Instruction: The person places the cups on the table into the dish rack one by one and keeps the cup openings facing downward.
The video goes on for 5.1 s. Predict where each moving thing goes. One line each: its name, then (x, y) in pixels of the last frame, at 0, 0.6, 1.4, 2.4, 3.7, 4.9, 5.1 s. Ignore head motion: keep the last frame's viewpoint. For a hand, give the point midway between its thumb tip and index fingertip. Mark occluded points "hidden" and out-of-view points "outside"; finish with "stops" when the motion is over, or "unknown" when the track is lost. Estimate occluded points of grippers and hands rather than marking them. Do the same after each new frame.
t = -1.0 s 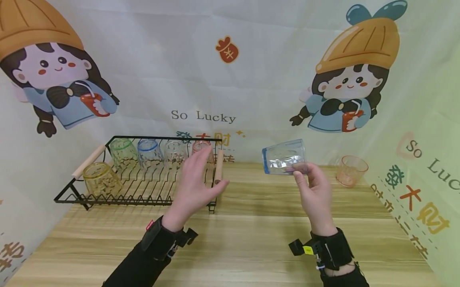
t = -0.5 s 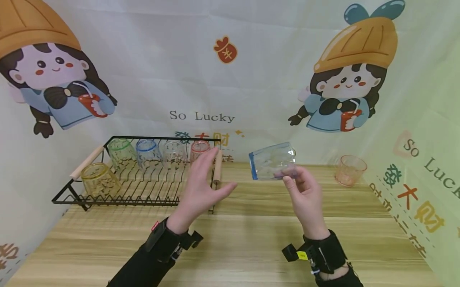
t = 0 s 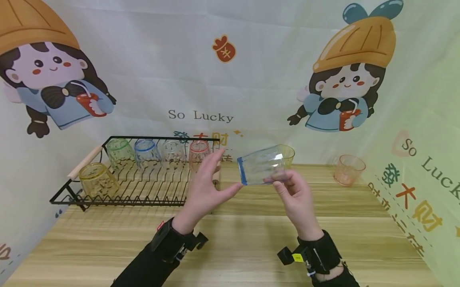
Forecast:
clear blue glass cup: (262, 166) (257, 169) (250, 167) (229, 164) (196, 166) (169, 164) (166, 164)
left hand: (228, 164) (236, 166) (232, 167) (215, 163) (186, 161) (164, 155) (161, 155)
right hand: (265, 178) (260, 180) (267, 169) (276, 167) (295, 169) (314, 169) (317, 168)

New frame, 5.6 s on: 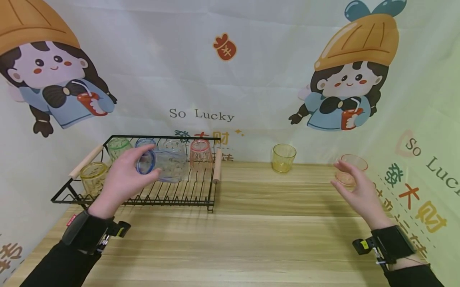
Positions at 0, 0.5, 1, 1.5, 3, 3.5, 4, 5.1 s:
clear blue glass cup: (162, 165) (155, 167) (151, 170) (144, 171) (132, 178) (130, 180) stops
left hand: (158, 156) (152, 157) (146, 158) (141, 161) (136, 169) (136, 168) (137, 168) (135, 160)
right hand: (322, 169) (325, 169) (327, 169) (329, 170) (331, 172) (334, 167) (337, 165) (333, 164)

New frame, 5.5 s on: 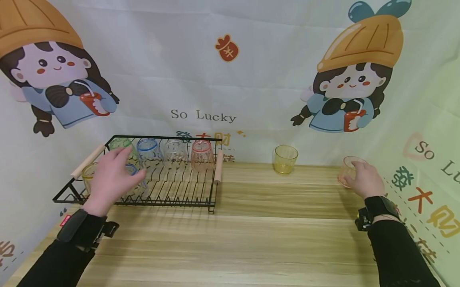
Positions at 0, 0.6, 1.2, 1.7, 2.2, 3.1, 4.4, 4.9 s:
clear pink glass cup: (351, 171) (351, 171) (351, 171) (352, 172) (351, 172) (342, 167) (314, 158) (301, 155)
left hand: (140, 157) (153, 158) (165, 165) (172, 167) (175, 169) (190, 168) (206, 165) (211, 162)
right hand: (334, 167) (335, 169) (334, 170) (331, 170) (336, 171) (332, 167) (309, 162) (299, 160)

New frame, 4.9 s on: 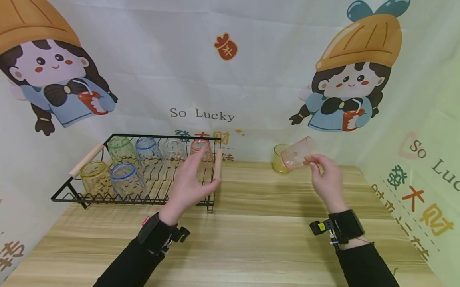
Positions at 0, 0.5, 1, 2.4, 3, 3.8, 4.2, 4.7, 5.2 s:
clear pink glass cup: (300, 154) (284, 153) (271, 153) (250, 161) (244, 161) (230, 162) (221, 163) (212, 164) (196, 165)
left hand: (210, 161) (215, 160) (221, 159) (234, 162) (229, 161) (216, 161) (208, 161) (199, 162) (187, 161)
right hand: (298, 159) (285, 160) (275, 161) (257, 172) (255, 170) (261, 172) (266, 173) (269, 175) (274, 177)

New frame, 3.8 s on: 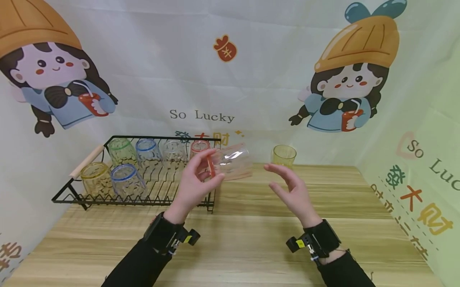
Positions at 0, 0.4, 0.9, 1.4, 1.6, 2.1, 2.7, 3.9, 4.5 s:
clear pink glass cup: (230, 163) (221, 164) (212, 165) (196, 166) (191, 165) (181, 166) (173, 170) (164, 179) (160, 182)
left hand: (216, 162) (208, 162) (199, 163) (187, 162) (183, 160) (175, 160) (170, 161) (166, 170) (164, 171)
right hand: (261, 172) (265, 173) (268, 176) (273, 177) (275, 177) (278, 178) (281, 175) (285, 174) (284, 170)

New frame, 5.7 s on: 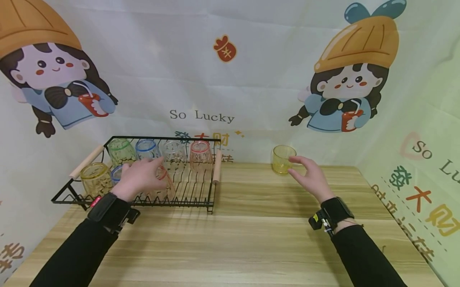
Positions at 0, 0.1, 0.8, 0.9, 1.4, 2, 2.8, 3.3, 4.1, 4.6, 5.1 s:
small yellow glass cup: (283, 159) (283, 159) (283, 159) (283, 159) (283, 159) (283, 159) (284, 160) (284, 161) (274, 157) (270, 157) (269, 155)
left hand: (165, 167) (165, 165) (169, 163) (170, 162) (177, 163) (183, 167) (192, 170) (196, 171) (209, 166) (212, 164) (213, 163)
right hand: (279, 163) (279, 162) (277, 160) (277, 159) (275, 159) (274, 159) (274, 161) (275, 162) (269, 160) stops

